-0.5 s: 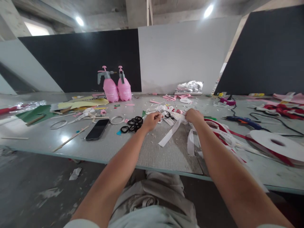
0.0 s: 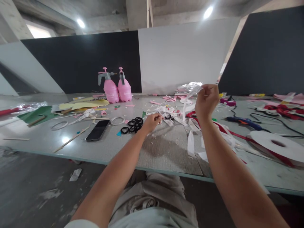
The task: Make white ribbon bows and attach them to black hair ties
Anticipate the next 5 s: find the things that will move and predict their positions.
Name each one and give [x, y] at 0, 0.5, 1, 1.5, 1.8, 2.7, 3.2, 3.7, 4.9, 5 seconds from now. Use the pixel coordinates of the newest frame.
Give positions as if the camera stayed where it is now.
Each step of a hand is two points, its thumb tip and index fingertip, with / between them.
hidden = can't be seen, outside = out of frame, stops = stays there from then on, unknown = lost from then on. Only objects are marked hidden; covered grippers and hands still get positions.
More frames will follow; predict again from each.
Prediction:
sheer white ribbon strip: [186, 103] [169, 120] [154, 123] [152, 126] [153, 128] [161, 133] [162, 132] [162, 133] [163, 130] [164, 130]
left hand: [162, 117]/[164, 120] [157, 108]/[166, 115] [149, 106]/[152, 106] [148, 106]/[151, 108] [146, 106]/[150, 107] [149, 107]/[154, 109] [159, 113]/[157, 117] [162, 115]/[159, 120] [161, 113]/[162, 114] [161, 112]/[162, 114]
right hand: [203, 91]/[200, 87] [165, 106]/[168, 105] [153, 120]/[154, 119] [155, 132]/[154, 132] [157, 139]/[156, 140] [155, 119]/[155, 120] [159, 114]/[161, 116] [163, 117]/[164, 120] [163, 115]/[163, 116] [163, 115]/[164, 116]

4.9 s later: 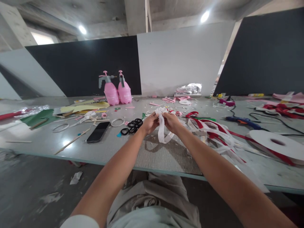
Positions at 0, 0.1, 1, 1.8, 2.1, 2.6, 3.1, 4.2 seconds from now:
right hand: [162, 115]/[162, 117] [162, 115]/[163, 117] [161, 117]/[161, 117] [160, 113]/[162, 117] [162, 113]/[163, 111] [161, 115]/[160, 115] stops

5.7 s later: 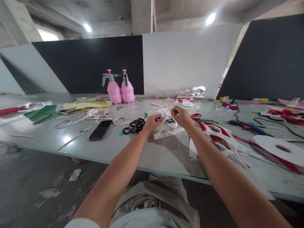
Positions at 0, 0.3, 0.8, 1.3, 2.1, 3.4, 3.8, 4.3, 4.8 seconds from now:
sheer white ribbon strip: [163, 128] [164, 128] [165, 127] [164, 127] [166, 125] [161, 124] [161, 121] [160, 119] [159, 117]
left hand: [164, 119]/[163, 122] [164, 119]/[164, 122] [164, 120]/[164, 122] [165, 120]/[166, 119] [167, 123]/[167, 125] [153, 109]/[155, 112] [150, 112]/[150, 113] [161, 114]/[166, 119] [155, 110]/[159, 113]
right hand: [173, 113]/[172, 114] [164, 117]/[164, 117] [173, 109]/[174, 113] [162, 118]/[166, 122] [175, 107]/[177, 110] [158, 120]/[159, 123] [162, 112]/[165, 121] [161, 120]/[163, 121] [163, 112]/[161, 119]

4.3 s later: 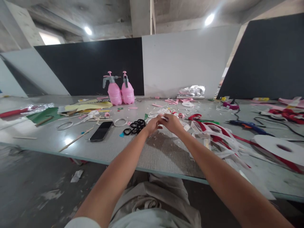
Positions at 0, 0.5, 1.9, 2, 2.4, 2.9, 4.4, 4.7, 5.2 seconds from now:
left hand: [161, 114]/[166, 119] [155, 111]/[160, 114] [161, 114]/[159, 119] [160, 113]/[161, 120] [157, 111]/[158, 116] [164, 115]/[163, 118] [164, 119]/[164, 120] stops
right hand: [161, 120]/[163, 122] [162, 112]/[161, 120] [161, 116]/[164, 120] [163, 116]/[164, 118] [172, 111]/[169, 111] [173, 111]/[170, 110] [166, 119]/[164, 119] stops

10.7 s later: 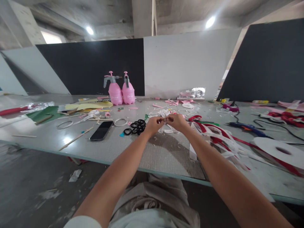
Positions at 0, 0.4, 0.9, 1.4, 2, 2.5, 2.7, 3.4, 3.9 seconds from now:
left hand: [163, 122]/[166, 121] [163, 120]/[166, 118] [164, 118]/[165, 119] [164, 119]/[166, 119] [164, 120]/[166, 123] [164, 120]/[167, 121] [165, 120]/[166, 123] [164, 119]/[165, 112] [164, 118]/[164, 112]
right hand: [168, 120]/[166, 121] [165, 116]/[164, 117] [168, 116]/[166, 114] [165, 118]/[164, 116] [167, 119]/[165, 119] [167, 120]/[165, 120] [167, 120]/[165, 120] [163, 116]/[166, 121] [165, 114]/[167, 117]

